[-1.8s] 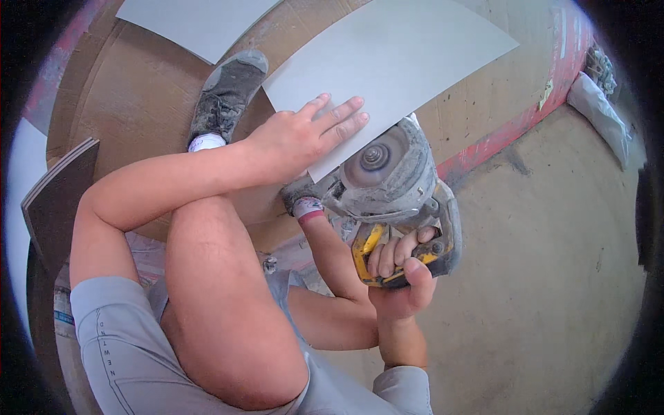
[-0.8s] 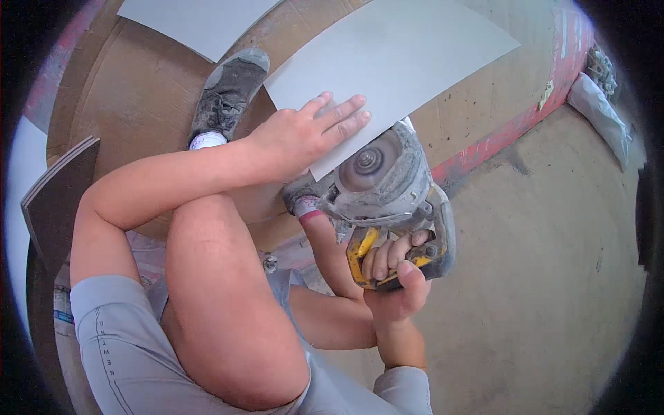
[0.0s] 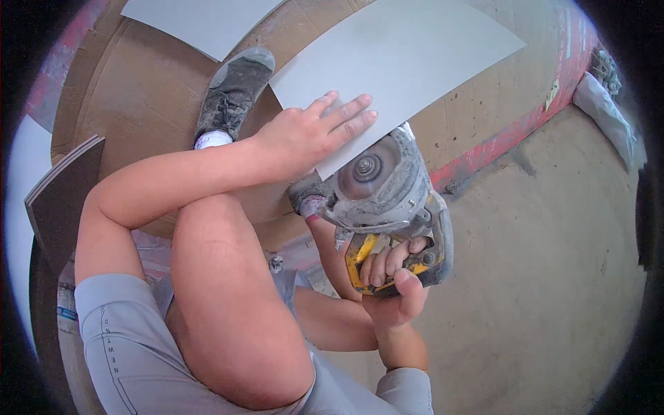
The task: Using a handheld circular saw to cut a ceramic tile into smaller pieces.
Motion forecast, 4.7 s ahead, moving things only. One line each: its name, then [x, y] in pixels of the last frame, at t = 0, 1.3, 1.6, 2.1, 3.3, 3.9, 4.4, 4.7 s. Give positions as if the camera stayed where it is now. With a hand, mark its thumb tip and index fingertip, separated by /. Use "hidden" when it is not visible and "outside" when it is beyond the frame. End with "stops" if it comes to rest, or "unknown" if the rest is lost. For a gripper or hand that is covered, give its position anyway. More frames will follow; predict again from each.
yellow and grey handheld circular saw: [391, 211] [368, 214] [376, 220] [381, 225] [486, 186] [486, 190] [426, 152] [426, 152]
white ceramic tile: [386, 74] [374, 70] [382, 71] [392, 81] [534, 121] [537, 174] [526, 356] [526, 391]
left hand: [315, 147]/[371, 112] [306, 142]/[358, 110] [321, 137]/[369, 113] [328, 142]/[377, 118] [473, 198]/[503, 189] [504, 213]/[506, 208] [538, 358]/[543, 354] [554, 411]/[551, 393]
right hand: [406, 275]/[415, 245] [382, 280]/[393, 248] [392, 286]/[401, 253] [397, 285]/[404, 256] [502, 193]/[498, 188] [501, 210]/[502, 207] [459, 329]/[462, 317] [499, 380]/[516, 359]

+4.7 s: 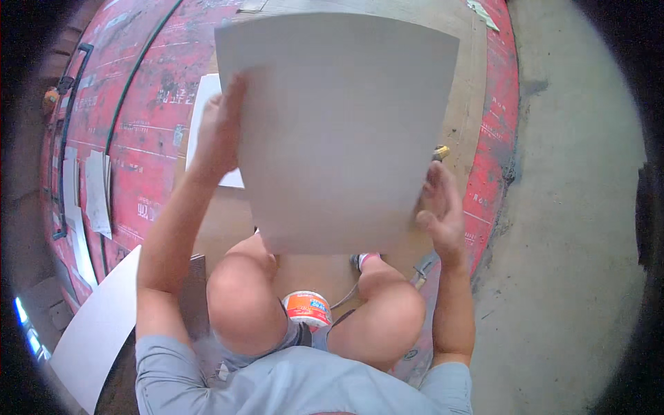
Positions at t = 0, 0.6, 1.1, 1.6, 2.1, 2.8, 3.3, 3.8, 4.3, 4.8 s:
yellow and grey handheld circular saw: [439, 156] [439, 156] [439, 156] [439, 156] [365, 129] [312, 96] [281, 48] [276, 49] stops
white ceramic tile: [335, 140] [271, 105] [288, 113] [291, 120] [285, 128] [269, 121] [271, 115] stops
left hand: [248, 75]/[275, 92] [246, 112]/[243, 108] [235, 202]/[240, 209] [284, 169]/[291, 169] [273, 168]/[280, 169] [256, 166]/[263, 167] [256, 156]/[263, 159] [257, 152]/[263, 155] stops
right hand: [416, 208]/[443, 165] [284, 112]/[285, 113] [296, 123]/[297, 124] [295, 127]/[297, 126] [384, 110]/[382, 114] [331, 87]/[323, 89] [287, 52]/[290, 46] [279, 53]/[285, 48] stops

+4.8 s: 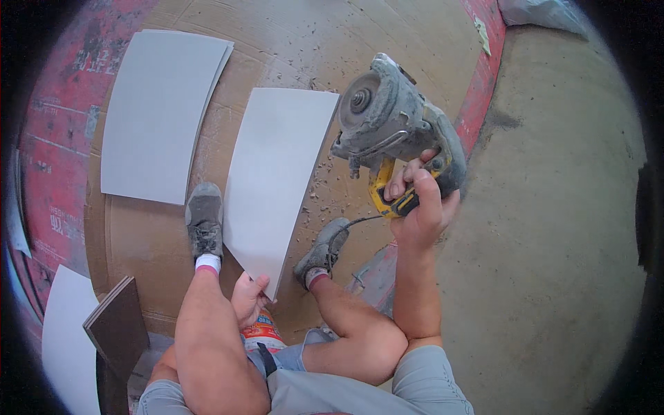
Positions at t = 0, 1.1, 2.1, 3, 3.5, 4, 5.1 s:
yellow and grey handheld circular saw: [397, 133] [366, 133] [348, 131] [323, 140] [317, 138] [308, 140] [296, 149]
white ceramic tile: [274, 181] [266, 182] [263, 181] [257, 184] [255, 183] [251, 183] [245, 187]
left hand: [264, 274]/[267, 267] [254, 273]/[257, 266] [250, 270]/[252, 264] [244, 270]/[245, 266] [243, 270]/[244, 266] [239, 270]/[240, 266] [235, 271]/[238, 269]
right hand: [421, 172]/[426, 152] [393, 172]/[397, 152] [373, 167]/[383, 147] [351, 171]/[358, 153] [346, 170]/[353, 151] [339, 171]/[346, 151] [326, 178]/[335, 156]

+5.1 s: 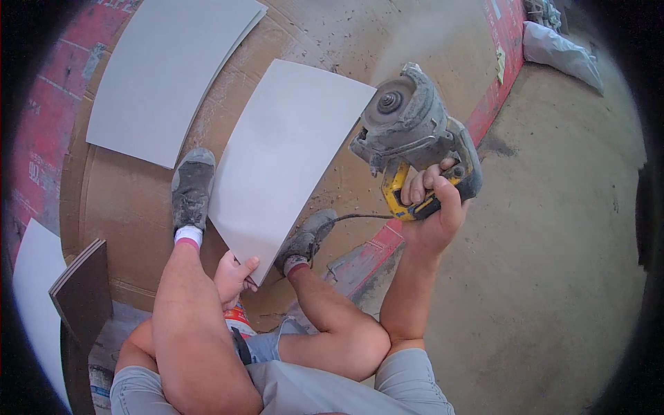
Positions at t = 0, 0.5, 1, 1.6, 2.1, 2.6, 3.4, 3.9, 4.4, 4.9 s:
yellow and grey handheld circular saw: [416, 140] [411, 144] [390, 152] [382, 155] [367, 169] [364, 173] [358, 183] [356, 187] [349, 193] [344, 194]
white ceramic tile: [282, 161] [285, 163] [284, 165] [279, 166] [275, 173] [275, 173] [274, 177] [274, 177] [271, 180] [269, 179]
right hand: [440, 180]/[448, 161] [437, 182]/[443, 163] [417, 186]/[421, 167] [410, 190]/[415, 169] [394, 204]/[397, 185] [391, 207]/[394, 189] [386, 217]/[388, 197] [383, 221]/[386, 202] [376, 226]/[380, 208] [370, 230]/[376, 209]

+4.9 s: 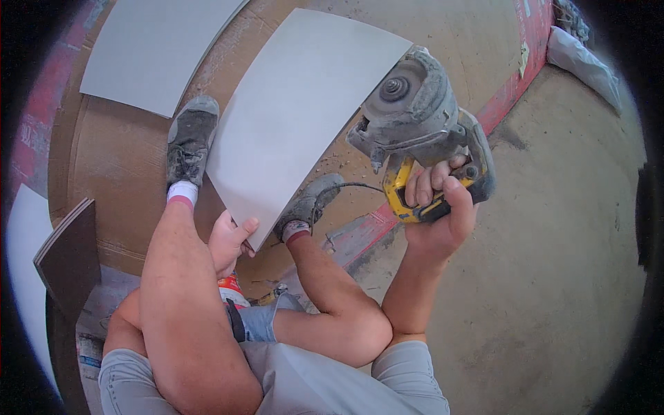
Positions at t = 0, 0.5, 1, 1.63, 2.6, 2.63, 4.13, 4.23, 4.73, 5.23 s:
yellow and grey handheld circular saw: [420, 132] [415, 136] [409, 141] [399, 152] [311, 183] [305, 185] [296, 198] [295, 199] [289, 200] [283, 201]
white ceramic tile: [296, 115] [294, 116] [294, 116] [288, 120] [250, 141] [247, 142] stops
left hand: [254, 216]/[254, 213] [253, 218]/[253, 215] [254, 219]/[251, 213] [247, 223]/[247, 218] [219, 231]/[224, 227] [217, 232]/[222, 227] [216, 229]/[222, 224] stops
right hand: [451, 183]/[459, 159] [446, 189]/[454, 164] [440, 193]/[446, 167] [432, 210]/[439, 180] [337, 233]/[348, 208] [331, 234]/[342, 209] [320, 247]/[329, 221] [319, 248]/[327, 221] [313, 252]/[321, 225] [307, 254]/[318, 226]

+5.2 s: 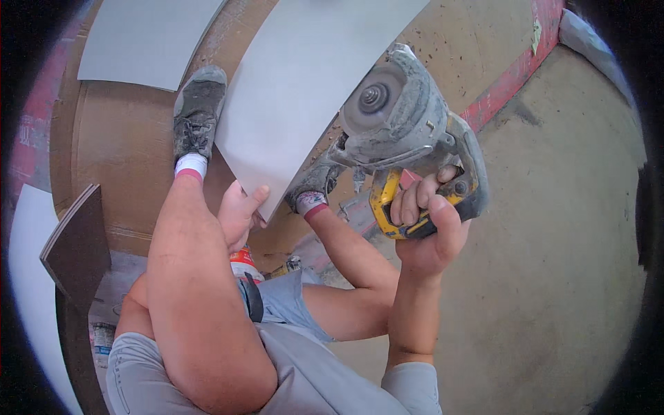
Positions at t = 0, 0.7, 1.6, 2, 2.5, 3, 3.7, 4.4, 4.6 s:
yellow and grey handheld circular saw: [408, 141] [413, 148] [411, 152] [408, 156] [406, 157] [404, 160] [404, 163] [399, 169] [399, 169]
right hand: [440, 203]/[446, 173] [445, 208]/[446, 179] [442, 214]/[447, 187] [439, 221]/[442, 188] [439, 224]/[440, 190] [436, 225]/[439, 191] [437, 230]/[440, 196] [433, 235]/[436, 202] [433, 237]/[438, 204]

